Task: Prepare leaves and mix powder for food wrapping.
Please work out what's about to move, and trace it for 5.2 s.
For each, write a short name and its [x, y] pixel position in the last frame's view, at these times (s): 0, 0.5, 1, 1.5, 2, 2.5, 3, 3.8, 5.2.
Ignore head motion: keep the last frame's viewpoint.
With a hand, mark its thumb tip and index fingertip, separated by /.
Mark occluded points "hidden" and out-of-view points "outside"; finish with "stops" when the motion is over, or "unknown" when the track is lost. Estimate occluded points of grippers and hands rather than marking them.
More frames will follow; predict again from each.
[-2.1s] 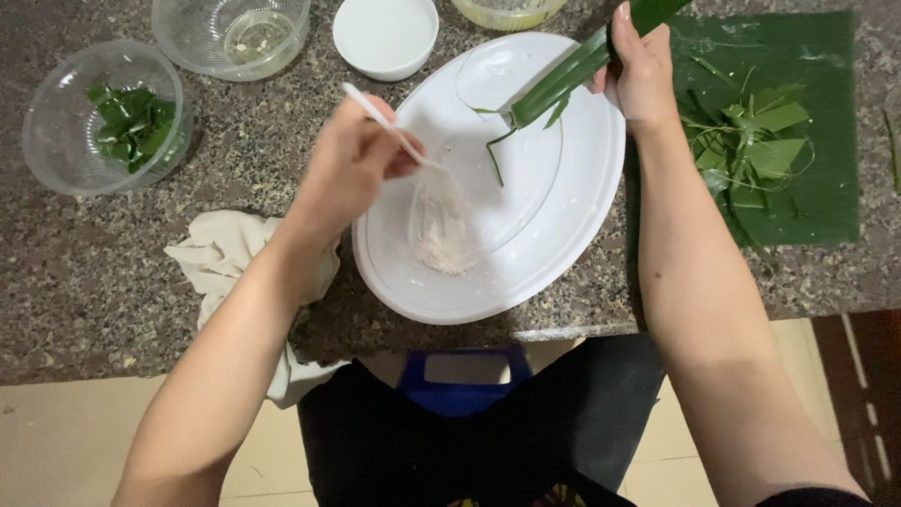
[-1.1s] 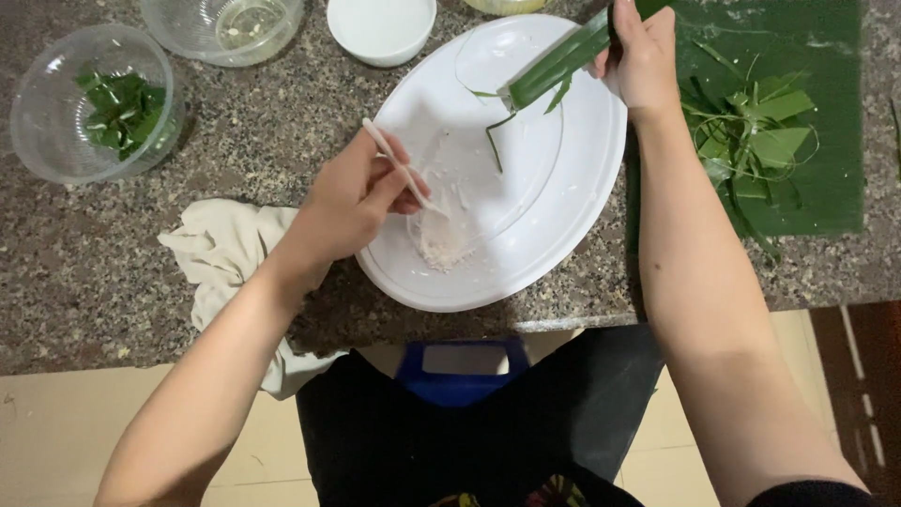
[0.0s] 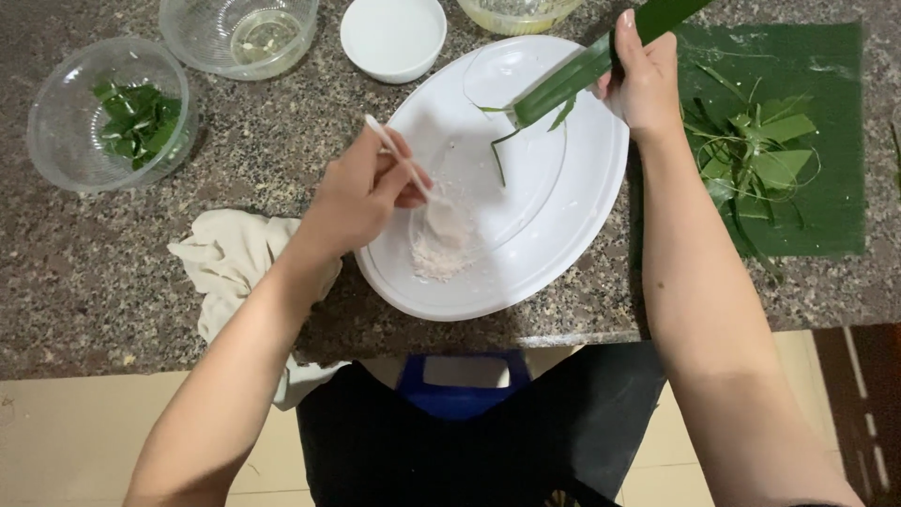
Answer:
white plastic spoon: [412, 173] [406, 166] [450, 177] [376, 308] [370, 188] [388, 200] [404, 193] [392, 273] [397, 231]
left hand: [410, 165]/[410, 162] [398, 156]/[400, 148] [445, 165]/[447, 163] [365, 326]/[346, 325] [368, 183]/[363, 179] [381, 197]/[375, 183] [400, 186]/[397, 175] [383, 284]/[405, 275] [393, 231]/[379, 214]
right hand: [627, 17]/[605, 63] [629, 19]/[608, 60] [625, 20]/[607, 60] [616, 28]/[603, 69] [617, 25]/[599, 69] [618, 19]/[602, 74] [610, 21]/[595, 81] [611, 28]/[596, 81] [604, 28]/[595, 86]

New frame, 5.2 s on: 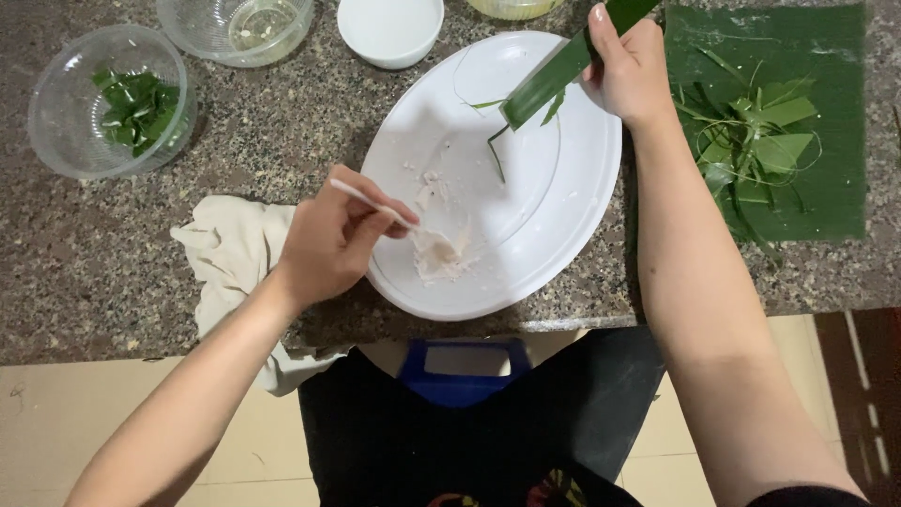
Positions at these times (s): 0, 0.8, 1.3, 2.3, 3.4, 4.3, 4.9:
white plastic spoon: [393, 215] outside outside [383, 120] [307, 19] [320, 132] outside
white oval plate: [490, 175] [481, 147] [480, 149] [482, 148] [461, 151] [467, 147] [470, 149]
long banana leaf strip: [581, 51] outside outside [630, 8] [609, 4] [557, 73] [562, 69]
left hand: [389, 215]/[375, 198] outside outside [370, 114]/[380, 106] [281, 10]/[282, 6] [301, 126]/[310, 119] outside
right hand: [599, 11]/[592, 71] outside/[603, 54] outside/[604, 53] outside/[603, 50] [554, 39]/[577, 2] [560, 52]/[590, 46] [578, 49]/[578, 30]

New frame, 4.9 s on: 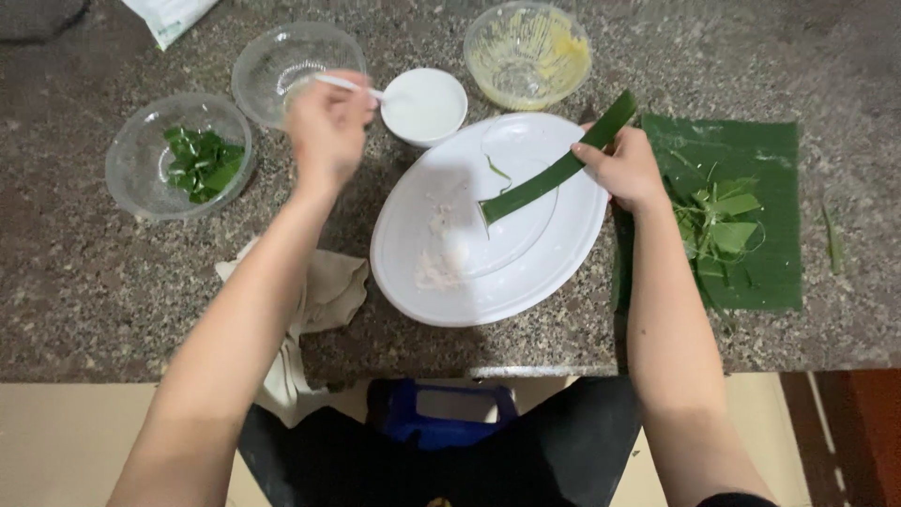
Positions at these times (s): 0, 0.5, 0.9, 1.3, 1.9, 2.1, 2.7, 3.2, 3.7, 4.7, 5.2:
white plastic spoon: [372, 93] [401, 146] [414, 189] [427, 209] [431, 185] [430, 205] [415, 196] [399, 275] [433, 271] [407, 200] [426, 199]
long banana leaf strip: [567, 165] [571, 165] [571, 171] [567, 170] [567, 175] [568, 175] [567, 177] [567, 179] stops
left hand: [360, 100]/[370, 91] [383, 128]/[396, 126] [408, 183]/[409, 180] [428, 205]/[427, 209] [431, 190]/[429, 179] [427, 204]/[427, 194] [411, 192]/[411, 185] [399, 274]/[393, 263] [436, 280]/[431, 263] [412, 205]/[408, 194] [429, 204]/[431, 198]

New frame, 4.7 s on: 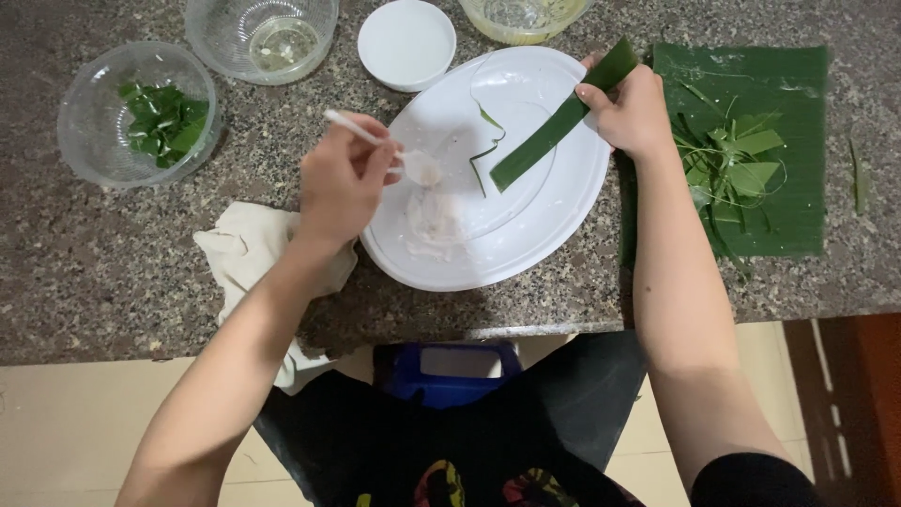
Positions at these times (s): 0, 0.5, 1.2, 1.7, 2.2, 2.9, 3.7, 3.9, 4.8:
white plastic spoon: [386, 146] [408, 145] [417, 214] [422, 136] [386, 115] [386, 182] [462, 174] [424, 182] [411, 171]
left hand: [392, 152]/[387, 139] [412, 150]/[413, 143] [420, 215]/[424, 216] [421, 141]/[417, 133] [392, 117]/[387, 111] [387, 181]/[386, 175] [459, 171]/[456, 171] [429, 187]/[429, 192] [411, 169]/[413, 164]

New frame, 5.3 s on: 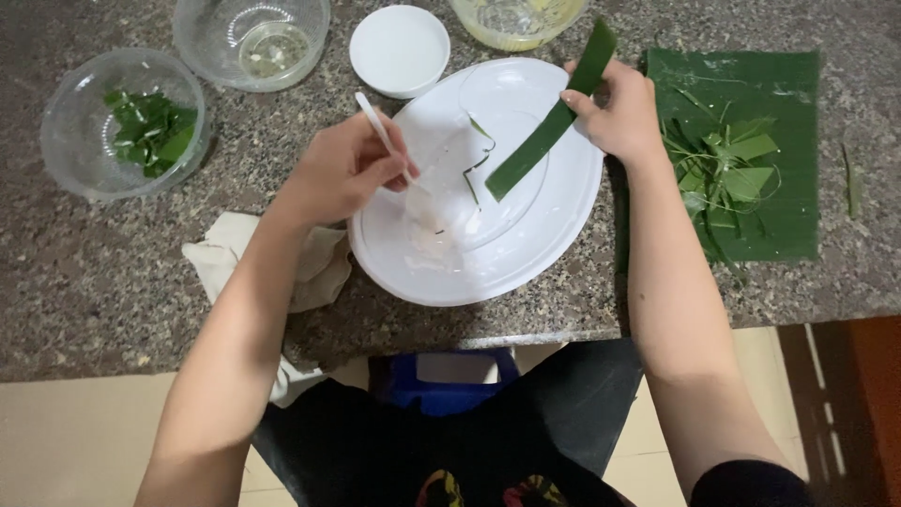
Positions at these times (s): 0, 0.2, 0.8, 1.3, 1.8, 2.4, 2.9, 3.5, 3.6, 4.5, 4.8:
white and green starch bag: hidden outside outside outside outside outside outside [183, 51] [226, 85] [380, 165] [375, 162]
left hand: [404, 169]/[403, 157] [408, 166]/[410, 152] [398, 167]/[391, 116] [355, 98]/[336, 73] outside outside outside outside/[56, 20] [94, 42]/[101, 62] [272, 122]/[244, 135] [258, 110]/[253, 129]
right hand: [569, 100]/[573, 70] [569, 100]/[574, 74] [599, 66]/[601, 93] [603, 61]/[620, 50] [615, 56]/[612, 75] [626, 46]/[607, 68] [630, 47]/[609, 75] [645, 37]/[622, 69] [647, 35]/[621, 69] [643, 38]/[607, 74] [646, 34]/[607, 74]

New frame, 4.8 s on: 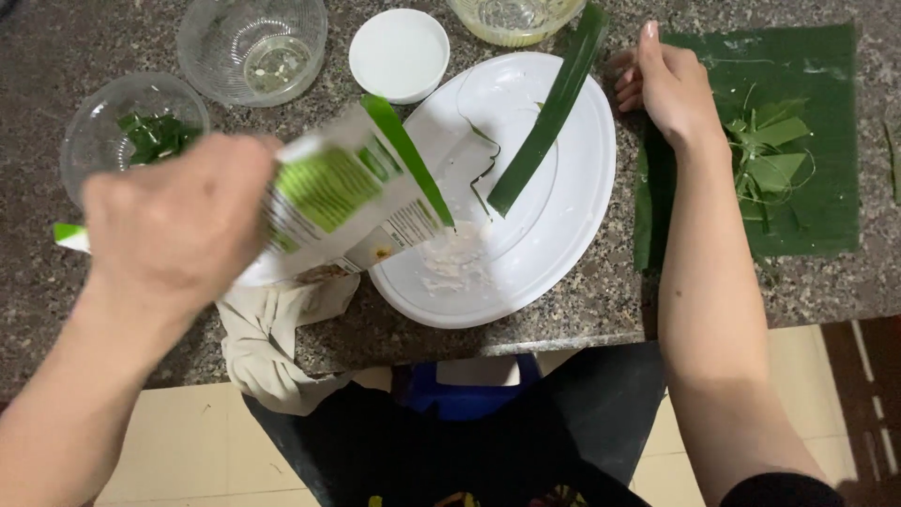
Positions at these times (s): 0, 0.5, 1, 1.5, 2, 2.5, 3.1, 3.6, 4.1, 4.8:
white plastic spoon: [406, 172] [406, 172] [406, 172] [406, 172] [406, 172] [403, 160] [425, 180] [437, 164] [431, 191] [422, 188]
white and green starch bag: [338, 194] [85, 140] outside outside outside outside hidden hidden hidden hidden
left hand: [251, 138]/[248, 156] outside/[18, 150] outside outside [336, 119]/[344, 115] [399, 128]/[392, 124] [430, 173]/[419, 152] [442, 148]/[424, 134] [435, 179]/[426, 155] [429, 179]/[419, 157]
right hand: [649, 26]/[613, 70] [637, 34]/[620, 85] [640, 39]/[615, 86] [632, 41]/[607, 84] [598, 60]/[612, 77] [559, 97]/[600, 71] [558, 95]/[593, 76] [554, 97]/[587, 76] [553, 98]/[581, 65] [551, 98]/[583, 68]

